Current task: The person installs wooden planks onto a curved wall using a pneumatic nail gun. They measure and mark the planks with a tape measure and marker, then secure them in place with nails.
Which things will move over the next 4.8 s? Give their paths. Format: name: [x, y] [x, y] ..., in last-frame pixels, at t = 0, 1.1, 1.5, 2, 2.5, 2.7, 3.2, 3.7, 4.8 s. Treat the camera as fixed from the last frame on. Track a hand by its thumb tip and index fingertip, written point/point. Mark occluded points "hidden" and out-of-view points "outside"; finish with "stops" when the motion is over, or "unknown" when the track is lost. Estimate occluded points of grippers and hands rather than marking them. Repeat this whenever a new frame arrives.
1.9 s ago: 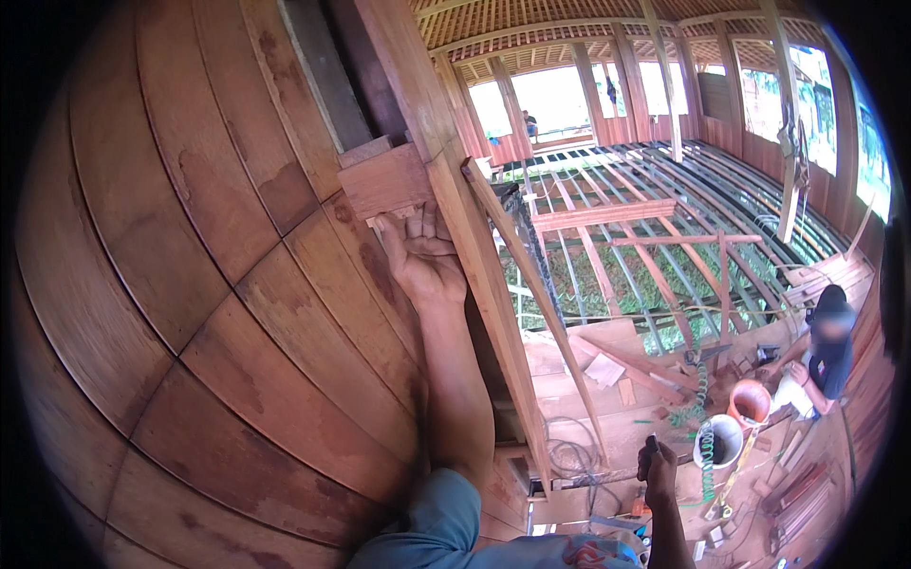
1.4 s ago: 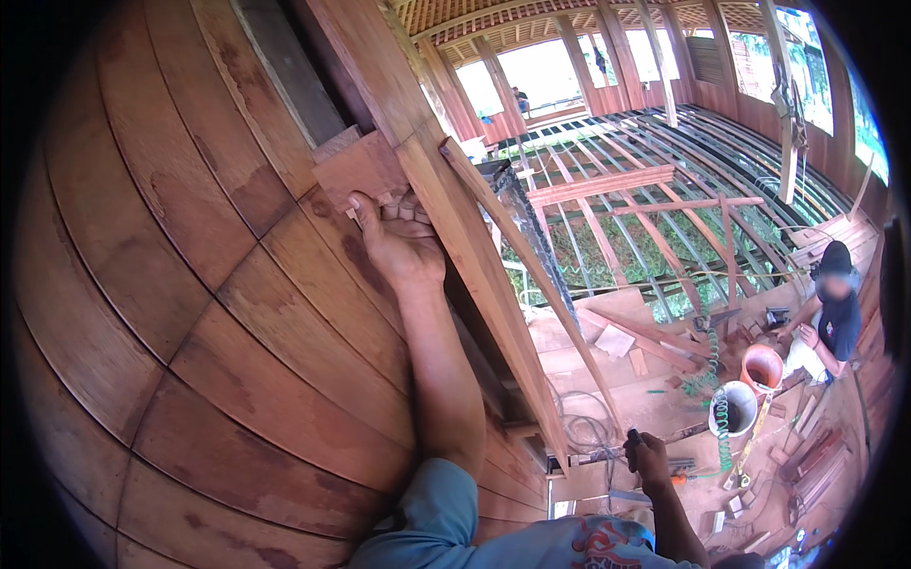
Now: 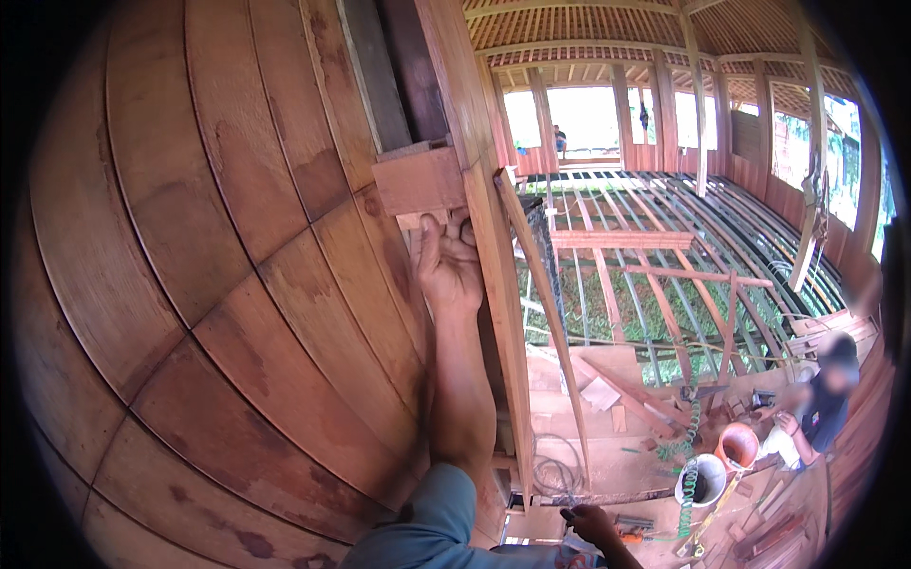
small black glue bottle with white base: [569, 515] [385, 112] [382, 116] [420, 103] [664, 336] [664, 364] [642, 407] [610, 474] [620, 557]
left hand: [418, 219]/[428, 193] [414, 226]/[429, 207] [429, 227]/[440, 218] [429, 224]/[440, 218] [425, 224]/[440, 205] [426, 227]/[439, 209] [426, 218]/[437, 207] [424, 272]/[438, 253] [504, 412]/[490, 396]
right hand: [564, 512]/[571, 519] [366, 98]/[351, 131] [354, 130]/[352, 142] [385, 127]/[377, 155] [652, 321]/[612, 341] [659, 351]/[634, 379] [637, 405]/[632, 414] [613, 471]/[606, 481] [624, 545]/[622, 555]

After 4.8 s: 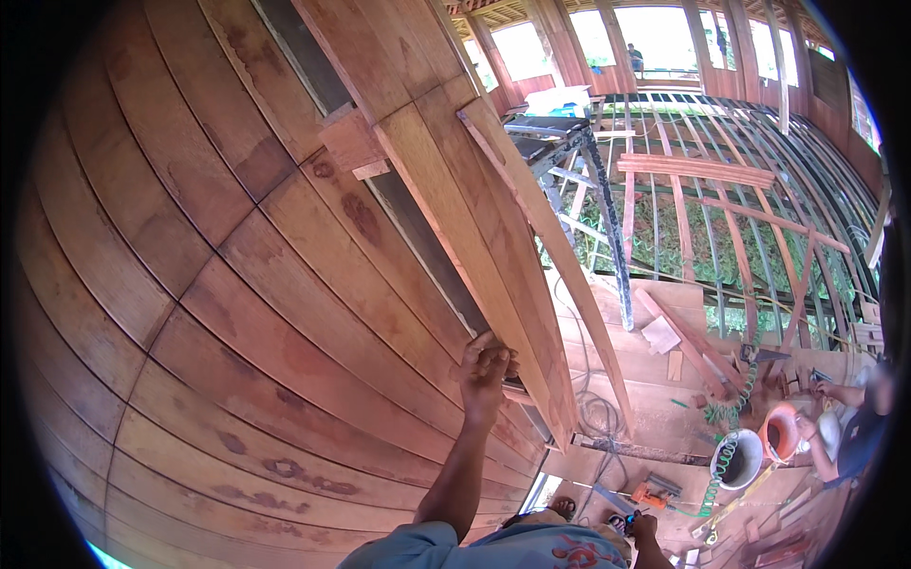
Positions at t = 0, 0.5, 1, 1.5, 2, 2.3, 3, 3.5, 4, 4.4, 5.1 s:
small black glue bottle with white base: [629, 523] [633, 523] hidden hidden hidden hidden [632, 448] [621, 457] [427, 317] hidden hidden
orange pneumatic nail gun: [653, 492] [653, 492] [653, 492] [653, 492] [646, 493] [641, 488] [668, 435] [659, 398] [461, 260] [448, 209] [443, 193]
left hand: [504, 352]/[494, 333] [519, 373]/[499, 346] [562, 471]/[565, 444] [521, 541]/[519, 532] [529, 557]/[527, 540] [534, 554]/[530, 537] [540, 539]/[533, 528] [561, 471]/[564, 470] [416, 382]/[383, 336] [421, 273]/[350, 229] [391, 268]/[329, 230]
right hand: [636, 511]/[631, 521] [640, 510]/[637, 521] [628, 518]/[626, 522] [619, 528]/[630, 524] [643, 510]/[652, 502] [639, 504]/[645, 503] [630, 457]/[634, 448] [607, 458]/[602, 439] [430, 326]/[430, 313] [442, 262]/[448, 244] [453, 254]/[462, 232]

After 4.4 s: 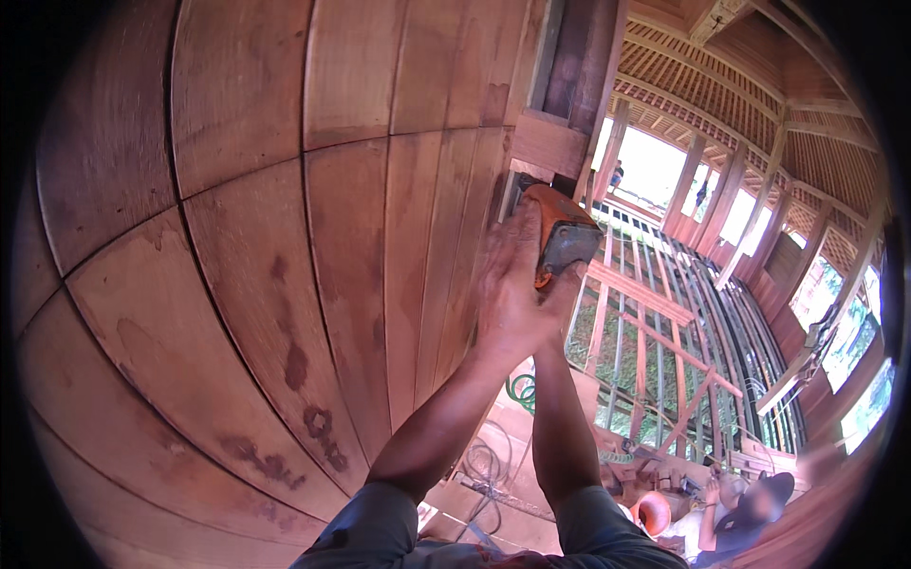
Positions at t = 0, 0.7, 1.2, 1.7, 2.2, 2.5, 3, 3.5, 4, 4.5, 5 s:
orange pneumatic nail gun: [558, 235] [557, 221] [558, 217] [633, 371] [596, 485] [583, 501] [595, 473] [586, 481] [592, 482] [576, 482] [565, 481]
flat rectangular wooden block: hidden hidden hidden hidden [469, 400] [470, 394] [489, 327] [503, 303] [539, 196] [536, 187] [532, 180]
left hand: [575, 272]/[529, 208] [559, 257]/[510, 196] [555, 256]/[519, 200] [476, 382]/[473, 371] [450, 435]/[444, 440] [463, 399]/[464, 405] [483, 343]/[472, 337] [490, 328]/[485, 320] [536, 210]/[536, 200] [532, 198]/[533, 189] [533, 183]/[534, 175]
right hand: [523, 269]/[531, 258] [528, 268]/[539, 255] [529, 270]/[541, 255] [569, 400]/[572, 386] [576, 514]/[570, 511] [566, 524]/[565, 519] [580, 498]/[573, 503] [569, 506]/[572, 494] [568, 504]/[574, 495] [551, 500]/[566, 502] [545, 501]/[545, 491]

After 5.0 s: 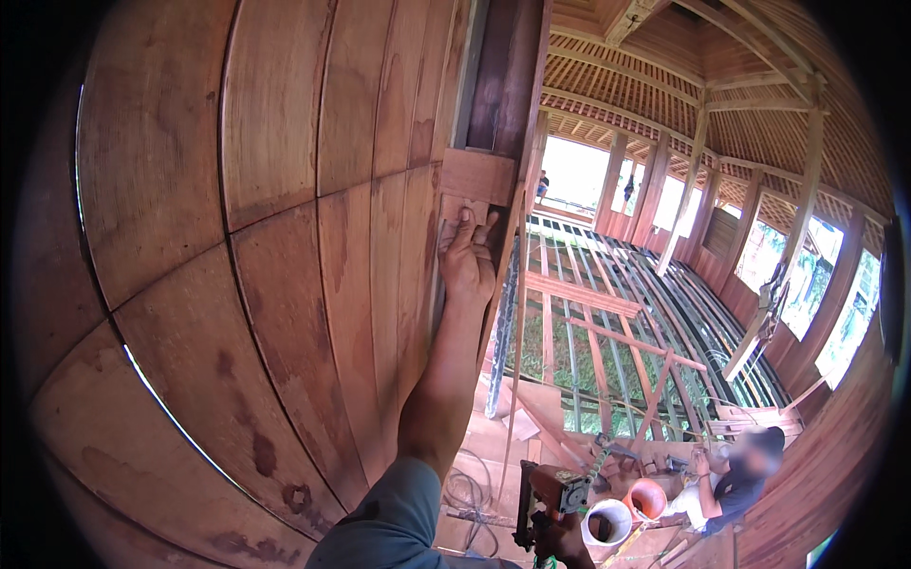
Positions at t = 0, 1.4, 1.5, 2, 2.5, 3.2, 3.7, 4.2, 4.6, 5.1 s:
small black glue bottle with white base: hidden [592, 344] [575, 301] [553, 225] [535, 210] [516, 217] [517, 220] [558, 224] [540, 275] [488, 290]
orange pneumatic nail gun: [552, 495] [623, 285] [592, 240] [549, 160] [523, 144] [497, 156] [499, 156] [561, 160] [566, 214] [517, 247]
left hand: [464, 214]/[464, 205] [466, 200]/[471, 183] [466, 203]/[472, 184] [465, 197]/[476, 182] [466, 197]/[472, 187] [465, 198]/[471, 188] [463, 201]/[470, 190] [465, 204]/[470, 184] [460, 215]/[475, 197] [465, 349]/[470, 339]
right hand: [538, 518]/[535, 508] [586, 350]/[589, 326] [573, 318]/[569, 290] [569, 239]/[554, 219] [555, 221]/[544, 200] [501, 216]/[521, 200] [503, 218]/[521, 204] [571, 232]/[569, 221] [541, 292]/[534, 274] [485, 295]/[489, 281]

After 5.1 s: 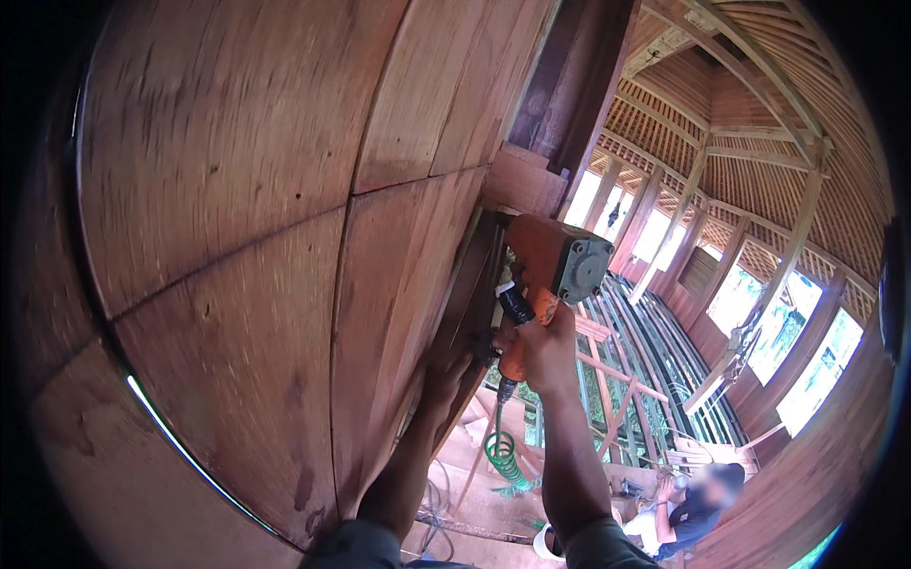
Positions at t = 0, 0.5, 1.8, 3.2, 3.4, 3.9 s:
small black glue bottle with white base: [514, 303] [505, 294] [566, 274] [542, 214] [541, 207] [614, 425]
orange pneumatic nail gun: [551, 263] [543, 259] [605, 234] [577, 173] [577, 168] [631, 393]
left hand: [461, 357]/[466, 346] [417, 477]/[418, 479] [428, 493]/[426, 493] [416, 488]/[418, 490] [427, 483]/[429, 488] [458, 392]/[452, 376]
right hand: [512, 307]/[515, 293] [504, 300]/[500, 297] [555, 275]/[551, 258] [544, 240]/[536, 218] [545, 229]/[539, 226] [609, 425]/[605, 397]

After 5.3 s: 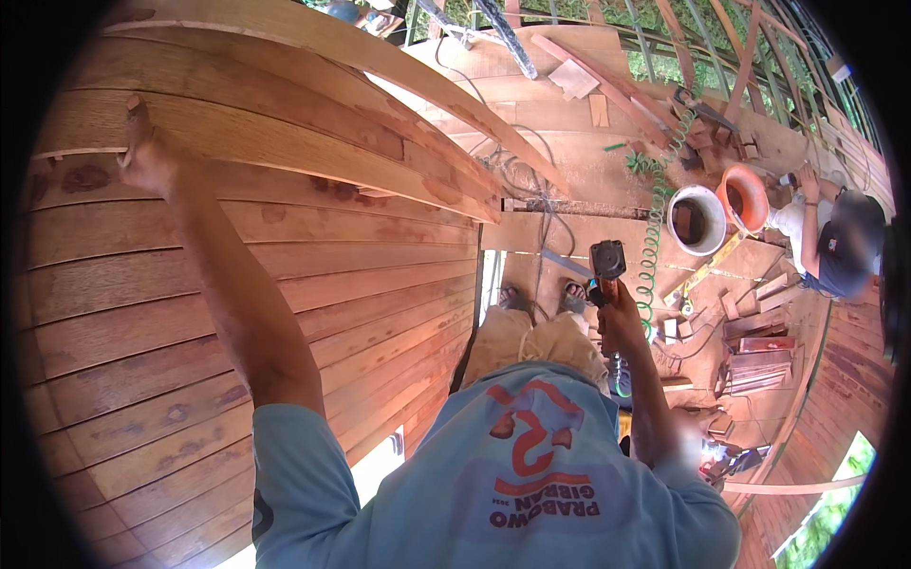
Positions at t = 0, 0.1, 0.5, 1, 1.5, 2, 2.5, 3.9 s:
orange pneumatic nail gun: [608, 267] [608, 261] [606, 259] [608, 285] [587, 319] [597, 304] [594, 304] [579, 307]
long wooden plank: [406, 71] [406, 71] [406, 71] [406, 71] [406, 71] [355, 44] [325, 31] [205, 117]
left hand: [139, 95]/[142, 104] [141, 97]/[143, 106] [143, 98]/[147, 106] [142, 96]/[153, 109] [142, 113]/[141, 119] [350, 38]/[329, 35] [329, 32]/[324, 25] [189, 140]/[188, 121]
right hand: [604, 310]/[602, 279] [604, 307]/[601, 275] [605, 301]/[601, 273] [595, 306]/[598, 312] [586, 338]/[607, 331] [592, 323]/[602, 317] [599, 300]/[609, 298] [601, 315]/[613, 314]

